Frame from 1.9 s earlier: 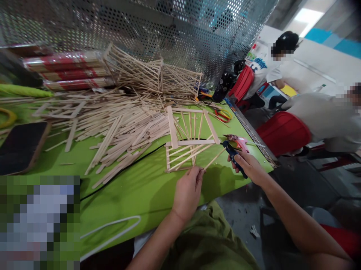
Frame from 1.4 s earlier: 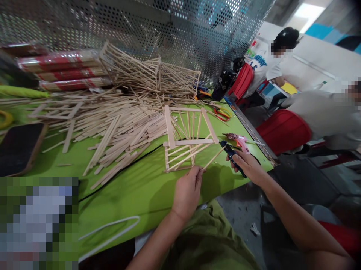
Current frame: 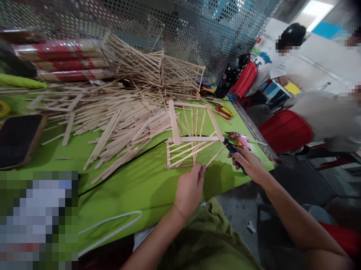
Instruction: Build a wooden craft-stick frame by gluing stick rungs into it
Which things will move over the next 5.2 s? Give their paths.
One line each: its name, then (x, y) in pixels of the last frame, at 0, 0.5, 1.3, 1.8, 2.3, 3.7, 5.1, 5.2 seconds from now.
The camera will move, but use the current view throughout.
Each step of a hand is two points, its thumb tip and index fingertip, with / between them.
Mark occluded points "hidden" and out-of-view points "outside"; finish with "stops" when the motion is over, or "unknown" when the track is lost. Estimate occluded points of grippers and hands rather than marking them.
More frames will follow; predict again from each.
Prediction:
dark blue cutting pliers: (234, 153) (234, 153) (234, 153) (235, 153) (234, 154) (236, 132) (197, 119) (197, 119)
thin round wooden stick: (214, 157) (214, 157) (214, 158) (215, 158) (215, 158) (220, 158) (224, 149) (223, 142)
left hand: (202, 168)/(205, 173) (202, 169)/(205, 173) (202, 169)/(204, 173) (202, 168)/(206, 174) (202, 168)/(208, 174) (205, 170)/(207, 175) (188, 170)/(191, 169) (169, 170)/(172, 165)
right hand: (232, 152)/(231, 160) (231, 153)/(233, 160) (232, 153)/(232, 160) (234, 152)/(230, 159) (233, 153)/(231, 160) (231, 134)/(234, 137) (212, 158)/(208, 158) (212, 150)/(208, 150)

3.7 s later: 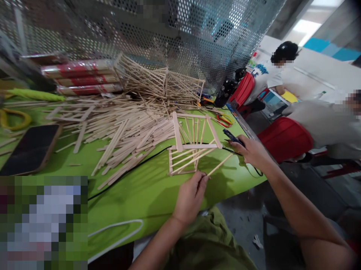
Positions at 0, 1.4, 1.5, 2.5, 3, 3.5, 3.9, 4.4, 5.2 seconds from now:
dark blue cutting pliers: (235, 140) (199, 128) stops
thin round wooden stick: (220, 164) (224, 155) (222, 149) (204, 158) (202, 158) (204, 157) stops
left hand: (206, 177)/(208, 182) (190, 176)/(192, 175) (171, 176)/(174, 171) (178, 178)/(181, 172) (186, 173)/(186, 175) (187, 172)/(187, 176) stops
right hand: (230, 141)/(233, 144) (212, 164)/(208, 164) (212, 157)/(209, 156) (202, 159)/(200, 160) (201, 158)/(198, 159) stops

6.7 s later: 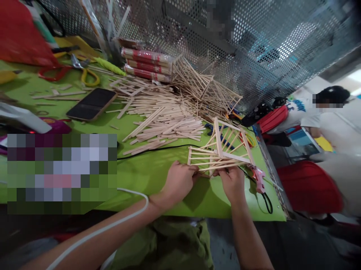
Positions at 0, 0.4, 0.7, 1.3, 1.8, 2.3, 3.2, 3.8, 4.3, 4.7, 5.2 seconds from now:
thin round wooden stick: (222, 167) (223, 166) (222, 166) (221, 164) (221, 169) (214, 190) stops
pink hot glue gun: (258, 177) (258, 177) (258, 177) (258, 177) (258, 177) (259, 175) (241, 170) (228, 166) stops
left hand: (197, 174)/(194, 178) (198, 173)/(194, 177) (197, 175)/(194, 178) (196, 172)/(192, 175) (196, 161)/(193, 165) (195, 159)/(189, 167) (183, 161)/(190, 162) stops
right hand: (217, 164)/(213, 163) (217, 164)/(213, 162) (217, 164)/(213, 164) (217, 163)/(212, 162) (226, 183)/(221, 180) (257, 179)/(256, 180) unknown

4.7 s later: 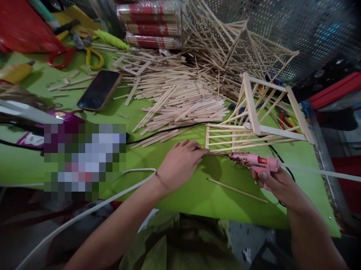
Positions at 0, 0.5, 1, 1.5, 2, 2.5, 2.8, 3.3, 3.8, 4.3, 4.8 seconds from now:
pink hot glue gun: (260, 164) (260, 164) (259, 164) (260, 165) (260, 165) (260, 166) (260, 166) (261, 165) (296, 169) (298, 164) (291, 165)
right hand: (255, 170)/(253, 177) (254, 170)/(252, 176) (254, 171)/(252, 177) (252, 172)/(239, 163) (253, 171)/(244, 169) (254, 172)/(244, 169) (254, 172)/(244, 169) (253, 170)/(241, 161) (298, 177)/(274, 179) (295, 163)/(288, 171) (262, 199)/(258, 194)

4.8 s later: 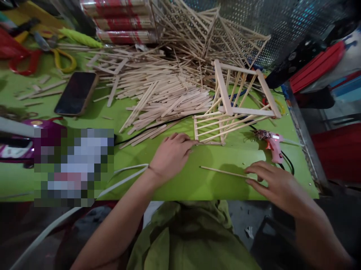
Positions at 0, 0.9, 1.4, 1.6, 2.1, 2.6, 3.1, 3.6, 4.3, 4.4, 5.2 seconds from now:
thin round wooden stick: (227, 173) (262, 126) (236, 130) (235, 130) (235, 130) (234, 130) (234, 131) (235, 131) (234, 132) stops
left hand: (188, 148)/(198, 143) (191, 151)/(197, 144) (190, 155)/(197, 146) stops
right hand: (250, 177)/(247, 173) (237, 139)/(239, 137) (225, 135)/(227, 136) (225, 135)/(227, 136) (225, 135)/(226, 137) (224, 136)/(226, 136) (223, 136)/(225, 135) (223, 136)/(225, 135) (222, 136)/(223, 133) (222, 135)/(223, 132) (223, 134)/(218, 133)

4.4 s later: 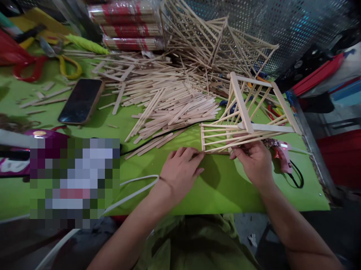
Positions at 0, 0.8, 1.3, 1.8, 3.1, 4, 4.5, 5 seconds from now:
thin round wooden stick: (245, 143) (241, 143) (243, 143) (242, 142) (239, 143) (241, 144) (241, 143) (236, 144)
right hand: (231, 145)/(232, 141) (232, 144)/(227, 142) (229, 144)/(227, 141) (226, 145)/(228, 141) (229, 144)/(226, 146) (228, 144)/(227, 145) (228, 144)/(226, 146) (229, 145)/(226, 147)

